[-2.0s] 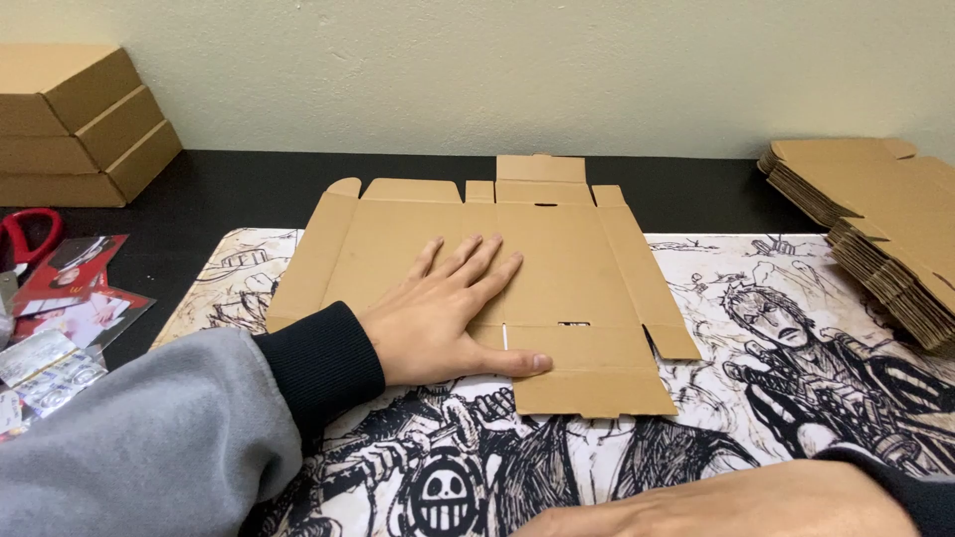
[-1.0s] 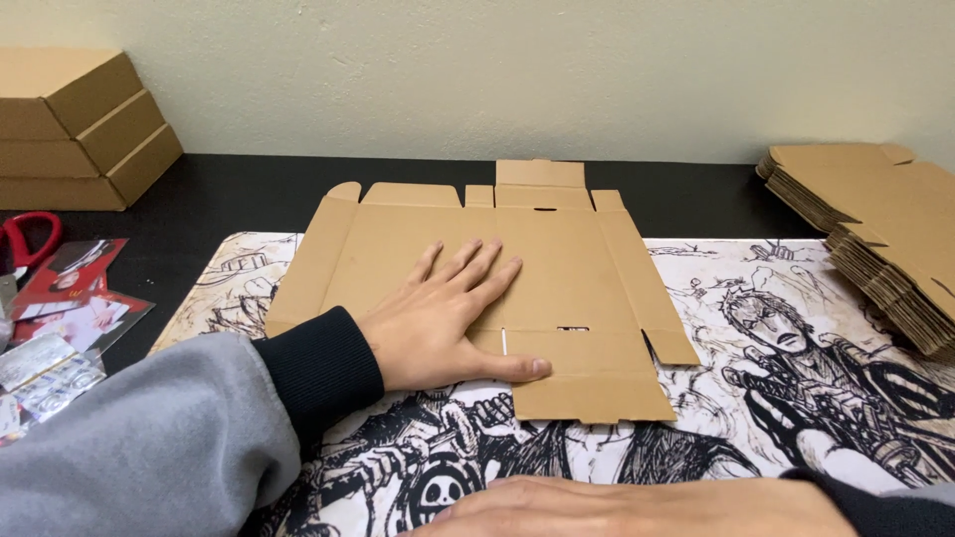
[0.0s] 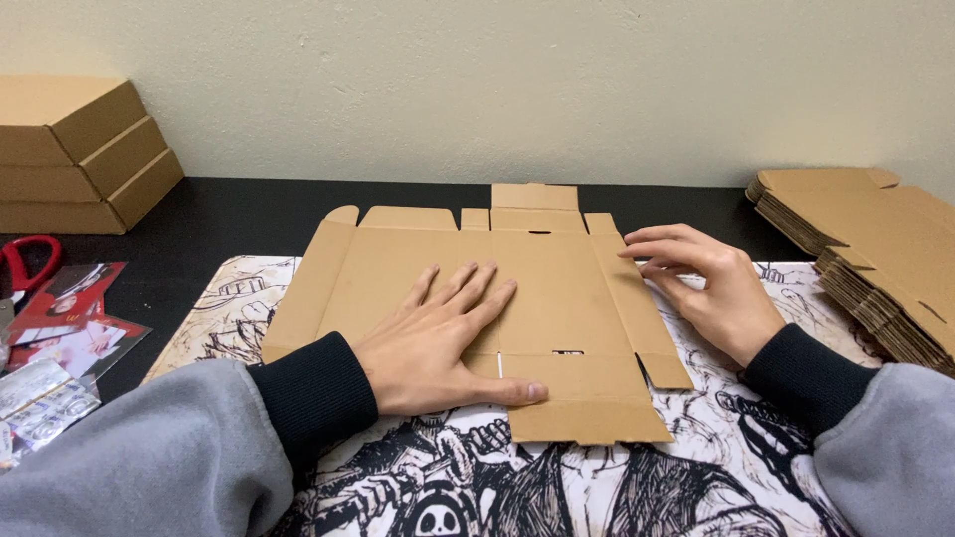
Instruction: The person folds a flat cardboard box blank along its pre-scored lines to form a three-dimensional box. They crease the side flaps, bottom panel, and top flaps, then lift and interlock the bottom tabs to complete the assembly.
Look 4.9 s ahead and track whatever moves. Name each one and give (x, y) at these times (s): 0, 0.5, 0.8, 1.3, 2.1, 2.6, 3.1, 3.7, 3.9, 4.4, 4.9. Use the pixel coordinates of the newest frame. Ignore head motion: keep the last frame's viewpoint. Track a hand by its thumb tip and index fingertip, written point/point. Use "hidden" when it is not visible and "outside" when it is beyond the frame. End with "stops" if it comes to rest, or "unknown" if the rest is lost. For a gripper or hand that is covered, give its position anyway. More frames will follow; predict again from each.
flat brown cardboard box blank: (475, 297) (498, 286) (567, 168) (475, 372) (480, 346) (472, 348) (470, 350) (469, 346) (467, 344) (481, 336) (483, 336)
left hand: (538, 398)/(512, 280) (521, 322)/(513, 261) (274, 18)/(287, 98) (331, 105)/(336, 89) (546, 284)/(535, 276) (536, 282)/(520, 283) (525, 278)/(509, 286) (529, 282)/(516, 282) (529, 281)/(514, 280) (526, 285)/(512, 285) (523, 279)/(518, 274)
right hand: (650, 270)/(623, 258) (667, 291)/(646, 250) (799, 143)/(811, 111) (630, 304)/(638, 279) (603, 266)/(622, 277) (599, 274)/(623, 283) (603, 268)/(629, 280) (608, 271)/(634, 282) (599, 268)/(626, 284) (609, 273)/(626, 277) (607, 257)/(628, 273)

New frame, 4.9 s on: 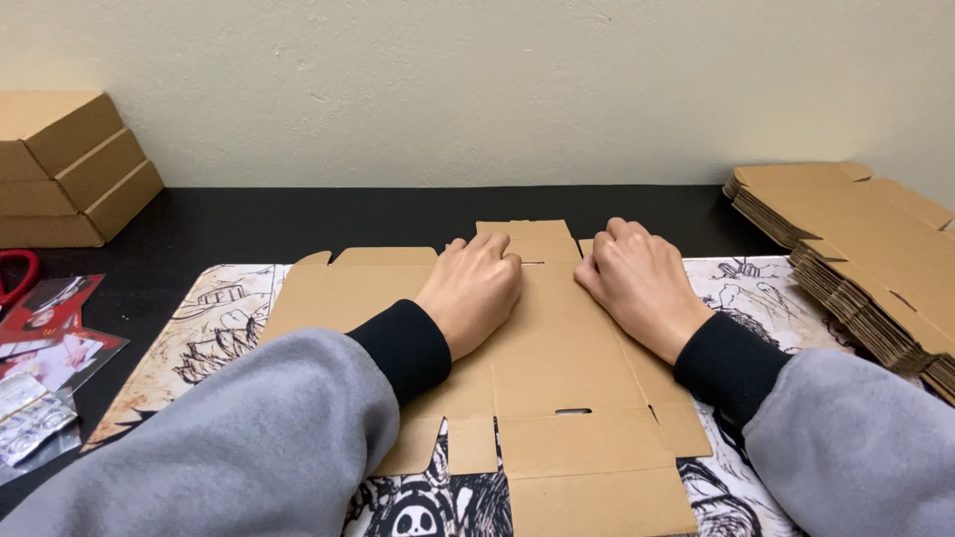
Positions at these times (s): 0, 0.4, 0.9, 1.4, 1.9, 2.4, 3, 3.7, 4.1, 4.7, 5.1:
left hand: (505, 280)/(500, 275) (508, 282)/(501, 278) (511, 281)/(500, 280) (516, 279)/(504, 281) (519, 277)/(500, 283) (524, 280)/(511, 291) (526, 275)/(521, 254) (525, 266)/(509, 266) (521, 268)/(503, 275) (552, 281)/(549, 285) (552, 285)/(557, 278)
right hand: (587, 256)/(608, 271) (580, 256)/(605, 271) (579, 256)/(601, 264) (575, 258)/(603, 270) (571, 265)/(597, 273) (546, 263)/(564, 260) (522, 236)/(552, 251) (534, 252)/(559, 258) (584, 276)/(610, 281) (563, 282)/(571, 278) (596, 280)/(603, 277)

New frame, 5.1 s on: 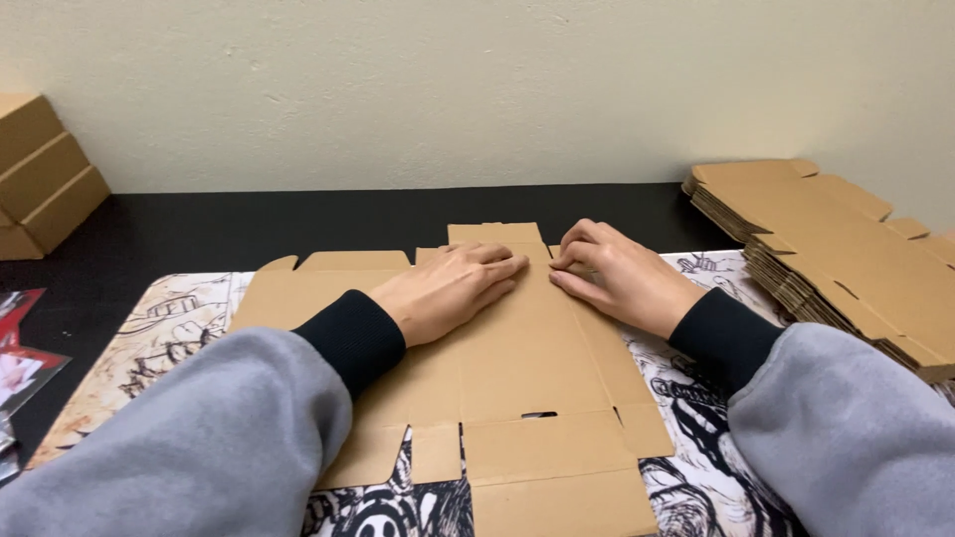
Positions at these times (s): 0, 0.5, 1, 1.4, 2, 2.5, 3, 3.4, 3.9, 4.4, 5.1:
left hand: (513, 284)/(519, 277) (556, 289)/(535, 284) (557, 293)/(556, 263) (562, 293)/(558, 261) (568, 306)/(557, 284) (572, 318)/(558, 291) (601, 383)/(557, 274) (601, 398)/(553, 275) (600, 393)/(554, 274) (601, 394)/(553, 274) (515, 403)/(483, 286)
right hand: (557, 278)/(564, 275) (564, 278)/(569, 274) (565, 301)/(555, 278) (577, 334)/(545, 289) (590, 380)/(563, 291) (578, 360)/(555, 293) (601, 406)/(558, 287) (640, 406)/(564, 287) (611, 406)/(561, 286) (612, 405)/(562, 286) (586, 403)/(562, 286)

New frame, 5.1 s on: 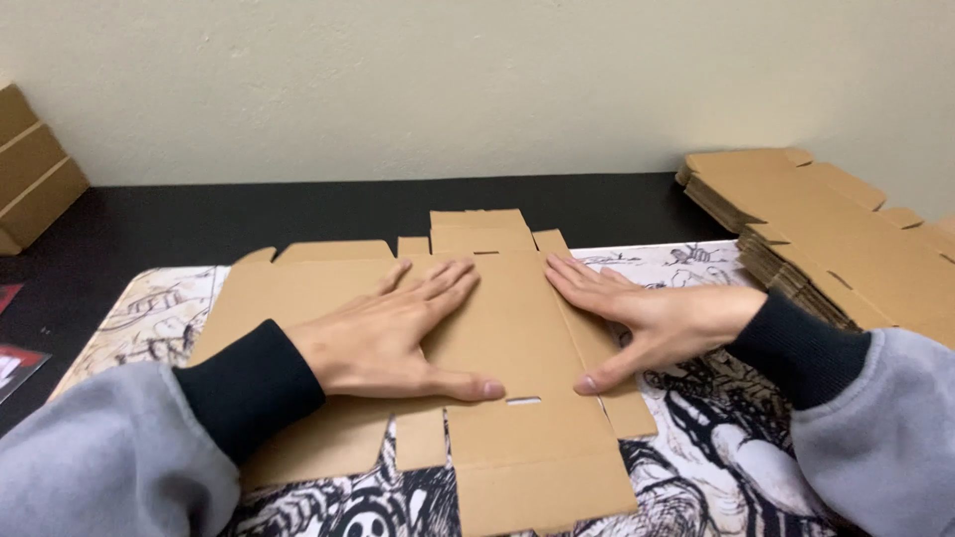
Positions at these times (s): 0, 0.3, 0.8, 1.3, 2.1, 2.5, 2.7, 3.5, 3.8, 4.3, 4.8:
flat brown cardboard box blank: (416, 331) (400, 320) (402, 320) (400, 319) (400, 318) (416, 319) (417, 321) (417, 311) (418, 309) (418, 310) (450, 319)
left hand: (505, 399)/(473, 279) (491, 386)/(455, 269) (473, 395)/(458, 266) (488, 391)/(469, 266) (470, 390)/(466, 266) (505, 388)/(481, 270) (508, 389)/(486, 281) (492, 424)/(490, 288) (492, 418)/(489, 286) (488, 425)/(492, 283) (526, 443)/(524, 299)
right hand: (578, 398)/(555, 278) (528, 384)/(528, 264) (554, 384)/(536, 265) (534, 383)/(516, 267) (536, 390)/(507, 282) (593, 426)/(514, 286) (603, 425)/(513, 285) (576, 413)/(515, 280) (542, 418)/(509, 279) (517, 419)/(494, 285) (542, 300)/(529, 244)

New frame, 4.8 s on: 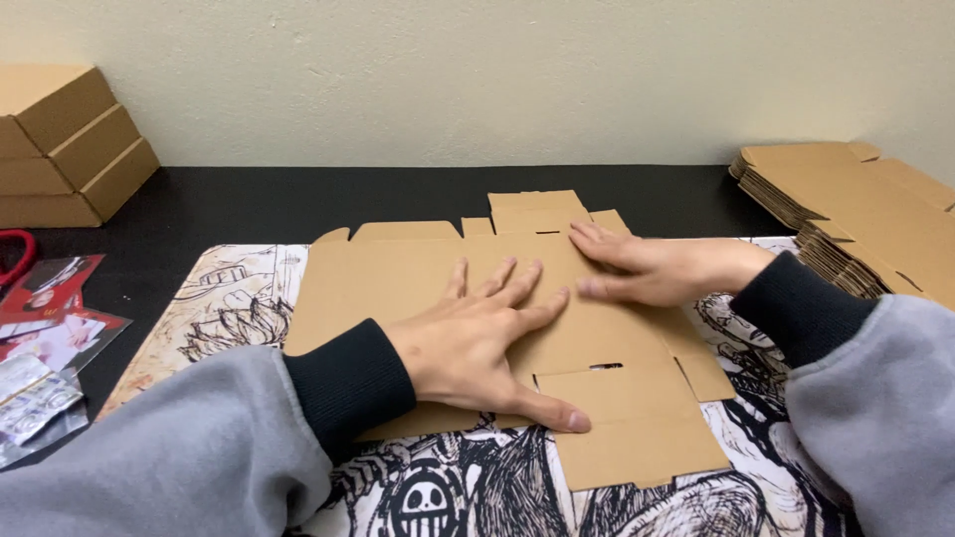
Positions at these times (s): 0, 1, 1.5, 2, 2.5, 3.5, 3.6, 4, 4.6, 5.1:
flat brown cardboard box blank: (494, 306) (498, 303) (500, 301) (496, 300) (501, 303) (520, 300) (524, 299) (558, 290) stops
left hand: (575, 430)/(571, 288) (546, 261)/(539, 237) (530, 246)/(539, 236) (527, 252)/(531, 252) (535, 256)/(518, 270) (523, 272)/(500, 263) (523, 264)/(499, 265) (517, 266)/(511, 235) (503, 251)/(485, 260) (496, 246)/(477, 253)
right hand: (586, 291)/(573, 234) (558, 220)/(552, 222) (571, 226)/(571, 225) (614, 232)/(631, 231) (571, 243)/(577, 242) (547, 253)/(544, 259) (546, 251)/(544, 258) (546, 228)/(561, 237) (522, 231)/(520, 229) (517, 231)/(518, 237)

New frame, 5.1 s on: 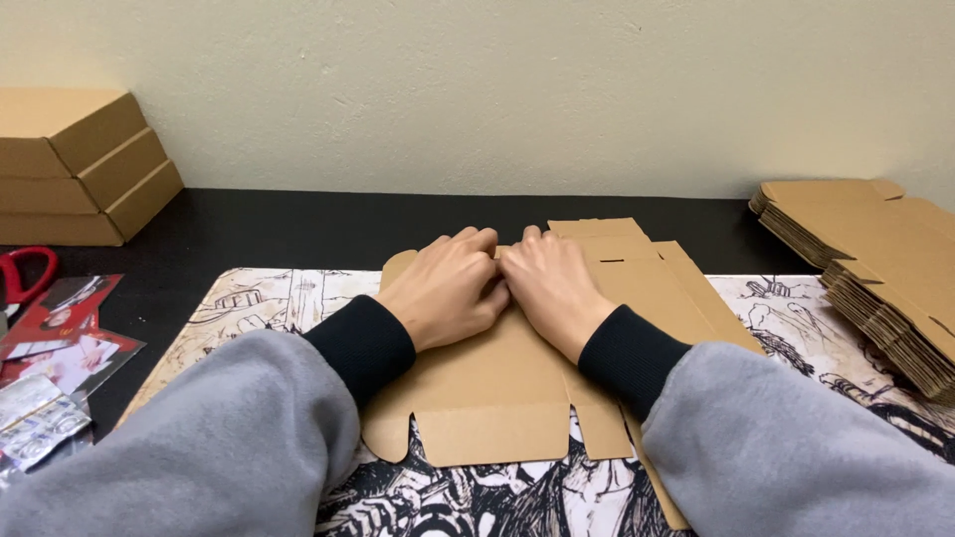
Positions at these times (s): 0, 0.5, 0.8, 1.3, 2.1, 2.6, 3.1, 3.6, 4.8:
flat brown cardboard box blank: (569, 331) (563, 325) (560, 317) (561, 319) (561, 322) (564, 322) (563, 322) (565, 323) (539, 324)
left hand: (503, 285)/(483, 291) (436, 289)/(437, 286) (435, 278)/(442, 269) (435, 276)/(440, 286) (416, 267)/(402, 288) (419, 278)/(402, 285) (422, 279)/(405, 284) (425, 271)/(409, 283) (363, 417)/(399, 271)
right hand: (524, 267)/(525, 273) (494, 263)/(506, 274) (488, 264)/(498, 269) (442, 253)/(464, 271) (417, 286)/(425, 286) (418, 350)/(415, 292) (381, 407)/(415, 300) (370, 404)/(410, 289) (469, 404)/(429, 291)

